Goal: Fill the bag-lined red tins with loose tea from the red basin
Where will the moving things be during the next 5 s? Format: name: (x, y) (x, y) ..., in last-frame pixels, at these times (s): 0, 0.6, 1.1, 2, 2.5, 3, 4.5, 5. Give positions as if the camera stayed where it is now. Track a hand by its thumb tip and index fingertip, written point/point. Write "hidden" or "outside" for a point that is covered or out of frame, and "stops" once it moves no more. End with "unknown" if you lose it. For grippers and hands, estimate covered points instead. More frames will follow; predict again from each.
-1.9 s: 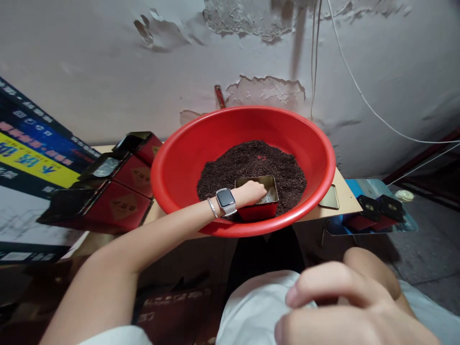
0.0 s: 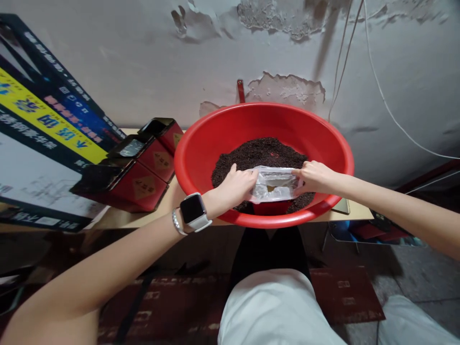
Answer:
left hand: (258, 195)/(258, 176) (260, 203)/(270, 179) (257, 202)/(260, 178) (253, 208)/(251, 212) (251, 200)/(244, 205) unknown
right hand: (295, 192)/(295, 178) (291, 179)/(298, 185) (292, 185)/(294, 181) (300, 200)/(299, 202) (292, 199)/(295, 196) (300, 195)/(304, 199) (288, 150)/(286, 150) unknown

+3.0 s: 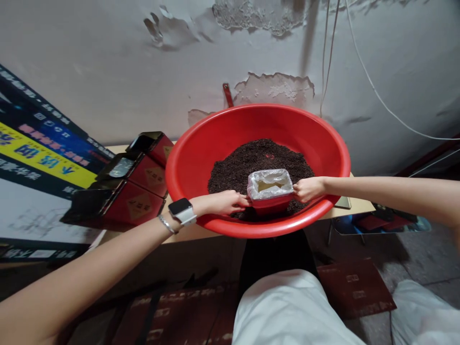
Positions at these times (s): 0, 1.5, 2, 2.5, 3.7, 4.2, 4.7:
right hand: (299, 196)/(303, 199) (281, 152)/(279, 152) unknown

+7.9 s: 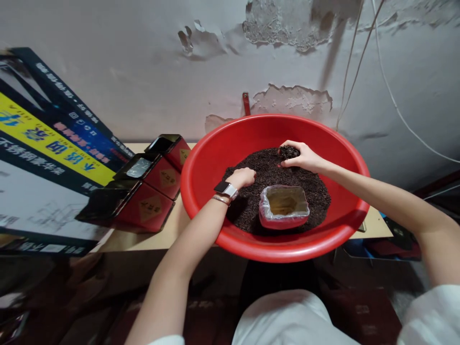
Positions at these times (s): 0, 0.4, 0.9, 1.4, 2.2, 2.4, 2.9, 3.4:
handful of dark loose tea: (289, 152) (292, 179) (281, 207) (281, 207) (281, 207) (281, 207) (281, 207) hidden
handful of dark loose tea: hidden hidden hidden hidden hidden (285, 178) (297, 155) (292, 179)
left hand: (252, 179)/(254, 180) (253, 179)/(254, 180) (245, 180)/(246, 179) (242, 180)/(246, 180) (244, 184)/(249, 184) stops
right hand: (282, 165)/(279, 155) (284, 188)/(283, 180) (287, 201)/(277, 188) (286, 173)/(283, 170) (285, 190)/(280, 175) (288, 191)/(281, 178) (290, 163)/(289, 157) (285, 186)/(282, 175)

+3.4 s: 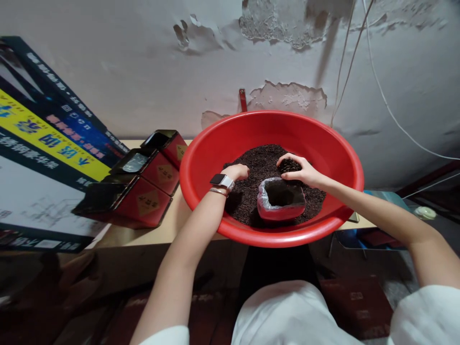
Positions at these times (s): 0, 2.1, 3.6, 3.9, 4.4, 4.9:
handful of dark loose tea: (289, 168) (279, 204) hidden hidden hidden hidden
left hand: (245, 177)/(248, 178) (244, 178)/(247, 178) (245, 176)/(248, 176) (255, 155)/(255, 153) unknown

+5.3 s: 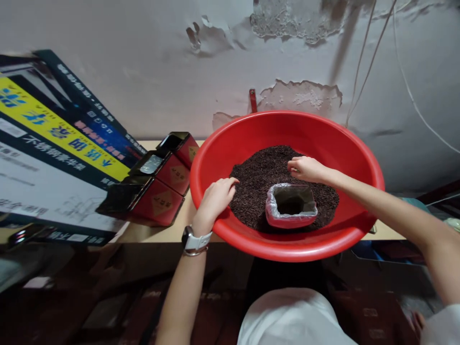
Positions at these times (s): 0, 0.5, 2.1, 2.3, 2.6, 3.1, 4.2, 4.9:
handful of dark loose tea: hidden hidden hidden (310, 177) (310, 154) (294, 179) (298, 180) (288, 201)
right hand: (292, 172)/(289, 173) (253, 211)/(240, 219) unknown

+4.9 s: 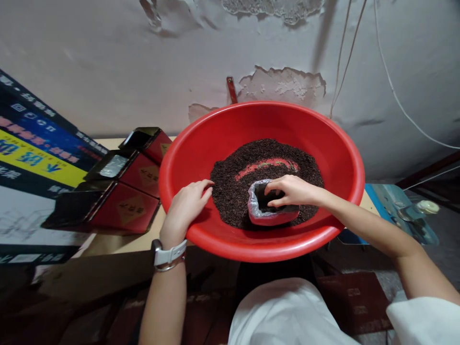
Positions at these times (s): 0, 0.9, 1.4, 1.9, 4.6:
handful of dark loose tea: hidden hidden (298, 176) (289, 163) (273, 226)

